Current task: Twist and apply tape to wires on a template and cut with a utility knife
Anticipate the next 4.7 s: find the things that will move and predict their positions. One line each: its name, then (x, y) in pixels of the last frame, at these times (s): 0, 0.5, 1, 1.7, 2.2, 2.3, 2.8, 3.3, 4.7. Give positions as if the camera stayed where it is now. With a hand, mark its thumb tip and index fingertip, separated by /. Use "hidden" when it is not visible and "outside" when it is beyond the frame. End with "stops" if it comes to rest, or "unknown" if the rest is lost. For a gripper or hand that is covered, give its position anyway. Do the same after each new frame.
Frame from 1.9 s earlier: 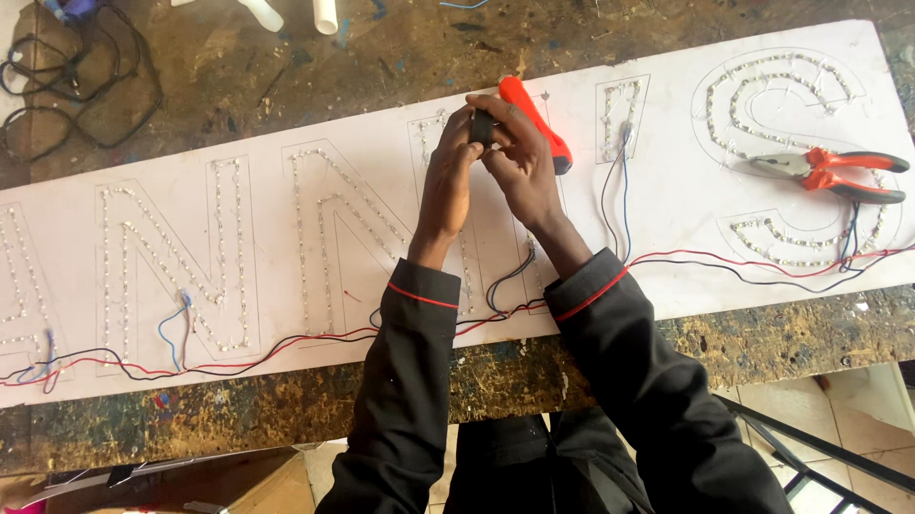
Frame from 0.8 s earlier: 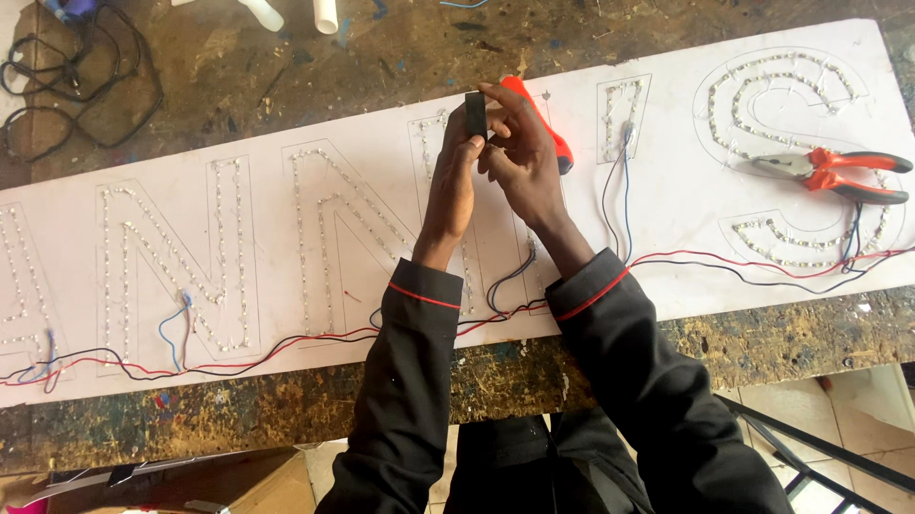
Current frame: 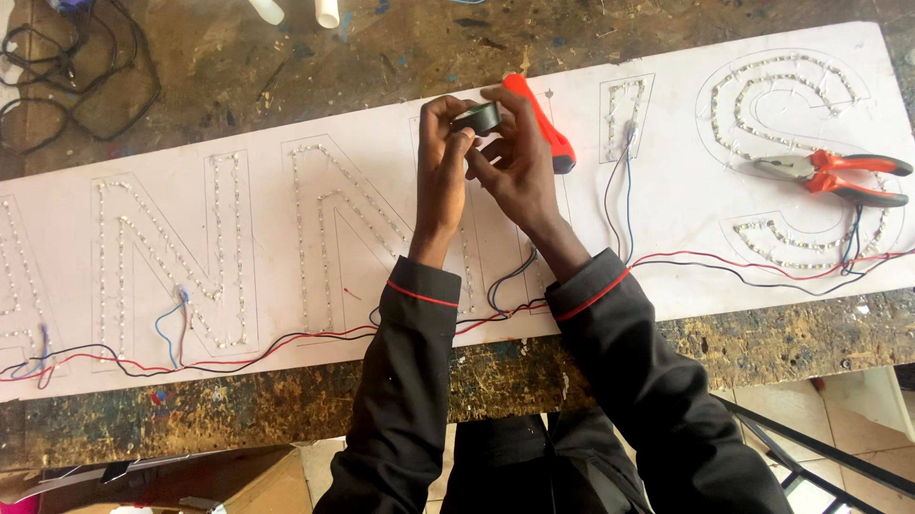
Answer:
black electrical tape roll: (476, 120) (455, 119) (457, 119) (498, 120) (497, 108) (495, 109) (495, 109) (497, 111) (502, 114)
left hand: (467, 134)/(466, 111) (441, 121)/(443, 106) (451, 115)/(456, 109) (485, 134)/(497, 120) (497, 137)/(497, 132) (499, 142)/(494, 133) (501, 141)/(496, 114) (504, 142)/(500, 139) (491, 150)/(498, 146)
right hand: (467, 150)/(483, 97) (467, 143)/(471, 124) (458, 154)/(463, 135) (504, 112)/(519, 102) (510, 119)/(480, 100) (510, 121)/(480, 114) (500, 132)/(475, 129) (504, 135)/(492, 138) (514, 120)/(499, 141)

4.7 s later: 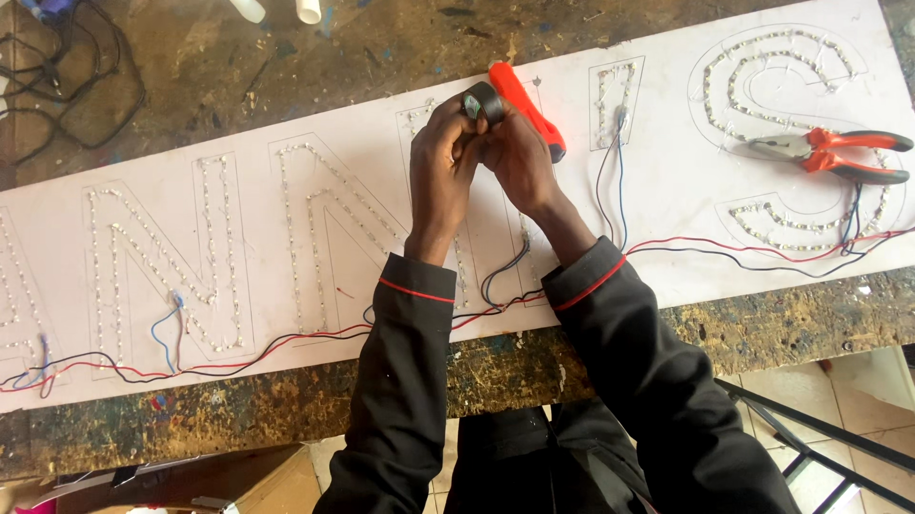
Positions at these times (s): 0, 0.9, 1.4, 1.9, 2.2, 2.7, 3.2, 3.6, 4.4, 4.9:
black electrical tape roll: (483, 103) (486, 103) (486, 103) (484, 103) (480, 101) (481, 99) (482, 98) (466, 89) (462, 97) (473, 93)
left hand: (475, 141)/(481, 136) (488, 129)/(482, 136) (482, 123)/(483, 133) (485, 129)/(480, 135) (483, 128)/(474, 121) (486, 130)/(478, 126) (486, 127)/(480, 117) (458, 113)/(440, 93) (444, 110)/(453, 111) (453, 128)/(464, 128)
right hand: (496, 109)/(482, 131) (502, 126)/(480, 134) (488, 134)/(482, 135) (486, 124)/(478, 131) (503, 108)/(469, 126) (498, 99)/(472, 125) (502, 119)/(475, 126) (465, 118)/(450, 122) (455, 125)/(455, 129) (467, 115)/(466, 133)

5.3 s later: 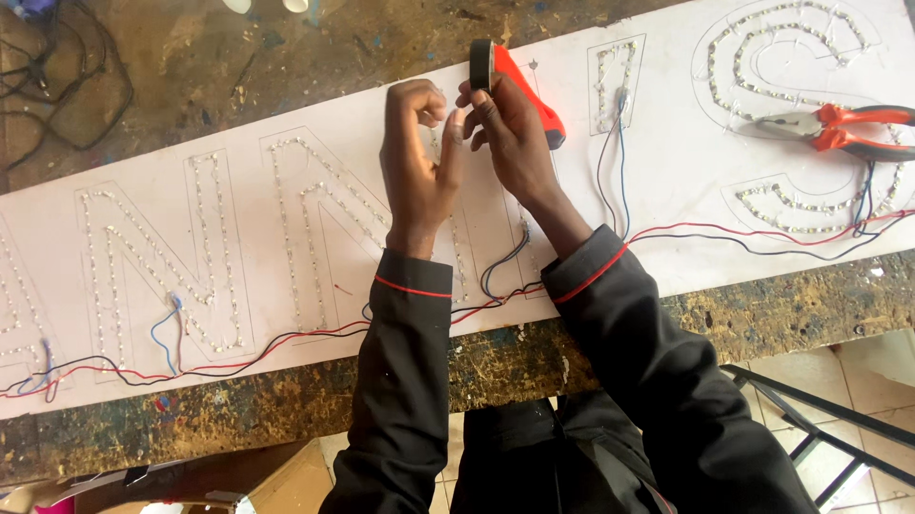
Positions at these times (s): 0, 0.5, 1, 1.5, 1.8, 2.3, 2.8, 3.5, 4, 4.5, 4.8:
black electrical tape roll: (482, 66) (465, 76) (460, 72) (470, 62) (469, 59) (482, 53) (482, 46) (496, 43) (498, 46) (494, 38) (466, 107)
red utility knife: (529, 96) (529, 96) (529, 96) (553, 114) (533, 108) (531, 98) stops
left hand: (451, 112)/(441, 111) (453, 98)/(453, 133) (442, 95)/(454, 110) (477, 110)/(469, 144) (472, 105)/(482, 124) (492, 122)/(478, 147) (487, 119)/(472, 144) (498, 132)/(480, 154) (512, 160)/(481, 172) (458, 113)/(444, 122) (465, 107)/(488, 89)
right hand: (475, 91)/(463, 95) (459, 108)/(452, 113) (463, 104)/(457, 72) (480, 83)/(466, 88) (478, 90)/(456, 77) (493, 76)/(478, 87) (484, 81)/(467, 66) (494, 74)/(478, 65) (509, 76)/(486, 80) (495, 80)/(481, 75) (535, 132)/(461, 138)

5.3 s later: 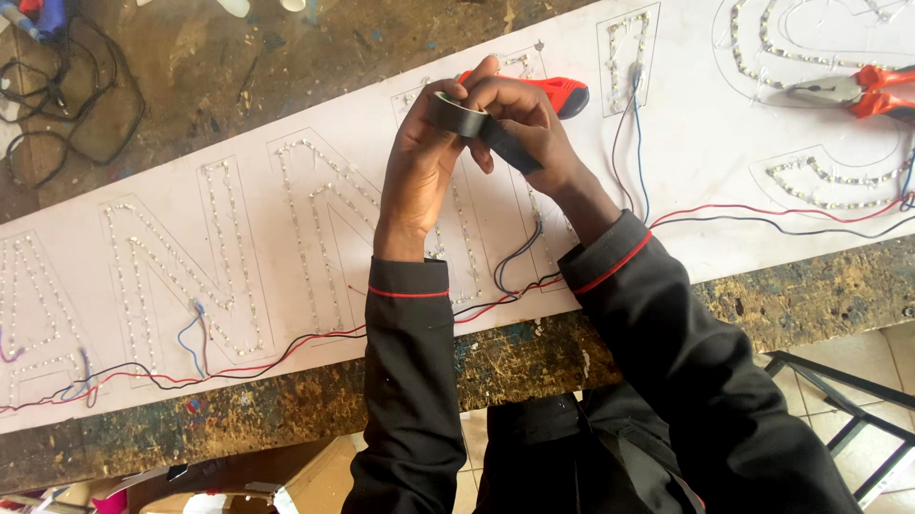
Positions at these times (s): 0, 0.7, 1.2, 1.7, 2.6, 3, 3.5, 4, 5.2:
black electrical tape roll: (457, 116) (460, 125) (460, 126) (433, 102) (399, 113) (411, 122) (401, 121) (408, 118) (424, 96)
left hand: (460, 113)/(463, 100) (466, 112)/(462, 110) (468, 112)/(460, 113) (444, 106)/(452, 90) (411, 103)/(417, 111) (410, 121)/(420, 113) (402, 116)/(405, 111) (408, 111)/(419, 108) (403, 86)/(429, 71)
right hand: (475, 128)/(469, 129) (500, 146)/(472, 128) (499, 145)/(474, 131) (499, 111)/(444, 92) (473, 115)/(461, 115) (483, 120)/(467, 65) (454, 127)/(451, 100) (450, 103)/(455, 108) (455, 102)/(467, 104)

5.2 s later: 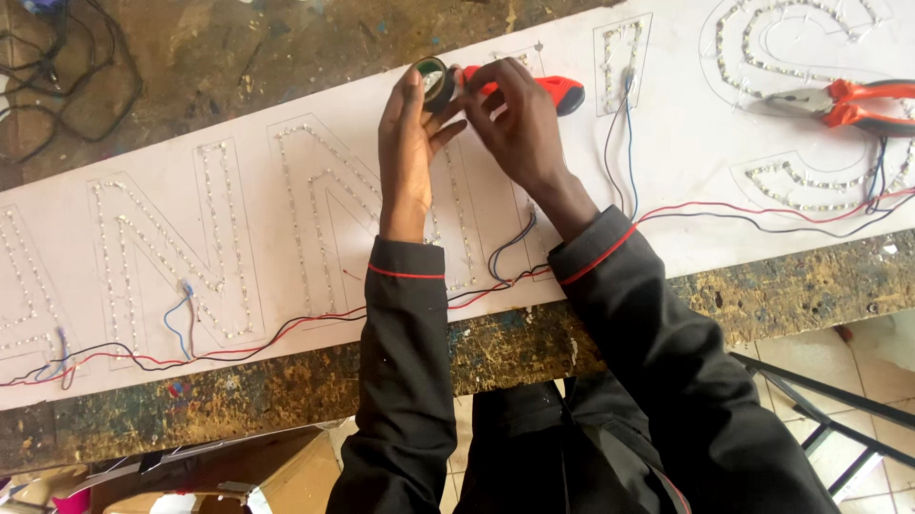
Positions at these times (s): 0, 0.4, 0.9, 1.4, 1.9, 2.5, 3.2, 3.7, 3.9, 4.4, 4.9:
black electrical tape roll: (432, 84) (439, 97) (432, 99) (421, 114) (521, 273) (546, 297) (668, 273) (716, 251) (755, 247) (793, 243) (810, 247)
left hand: (413, 73)/(436, 63) (437, 96)/(449, 60) (434, 83)/(439, 60) (457, 87)/(432, 104) (559, 297)/(537, 274) (591, 307)/(570, 294) (709, 290)/(670, 285) (764, 267)/(726, 255) (808, 269)/(778, 247) (845, 267)/(804, 246) (883, 268)/(813, 254)
right hand: (462, 92)/(473, 94) (466, 96)/(477, 98) (470, 91)/(498, 116) (527, 142)/(544, 178) (618, 247)/(620, 256) (669, 260)/(673, 273) (811, 225)/(813, 232) (856, 210)/(855, 216) (889, 201)/(901, 204) outside outside

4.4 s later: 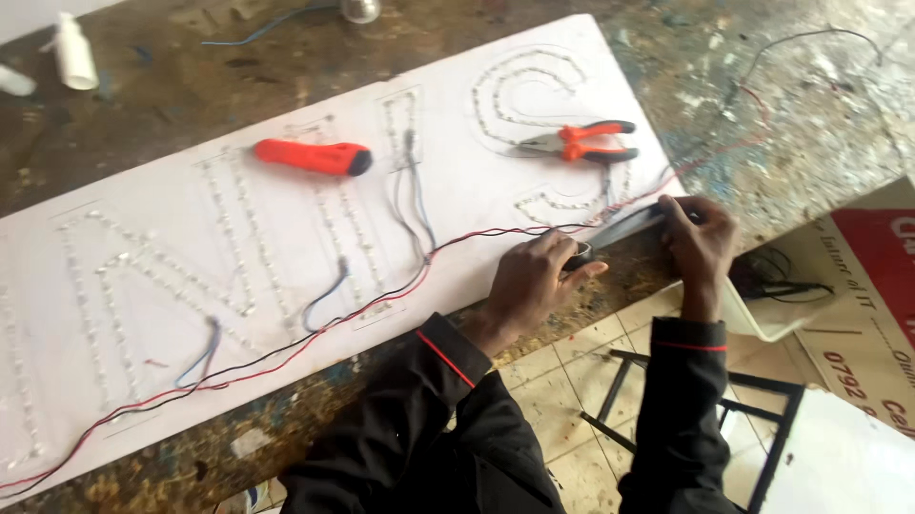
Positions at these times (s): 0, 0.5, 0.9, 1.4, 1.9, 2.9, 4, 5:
black electrical tape roll: (576, 257) (587, 259) (592, 256) (579, 257) (527, 274) (520, 271) (517, 276) (488, 284)
left hand: (599, 273)/(574, 260) (623, 269)/(583, 265) (612, 262)/(589, 263) (605, 255)/(577, 273) (548, 275)/(527, 292) (548, 273)/(527, 284) (518, 286)/(517, 261) (484, 298)/(480, 276)
right hand: (663, 197)/(668, 199) (666, 197)/(675, 200) (675, 196)/(683, 199) (663, 196)/(674, 197) (620, 221)/(631, 223) (618, 231)/(620, 225) (509, 293)/(548, 250) (468, 324)/(508, 266)

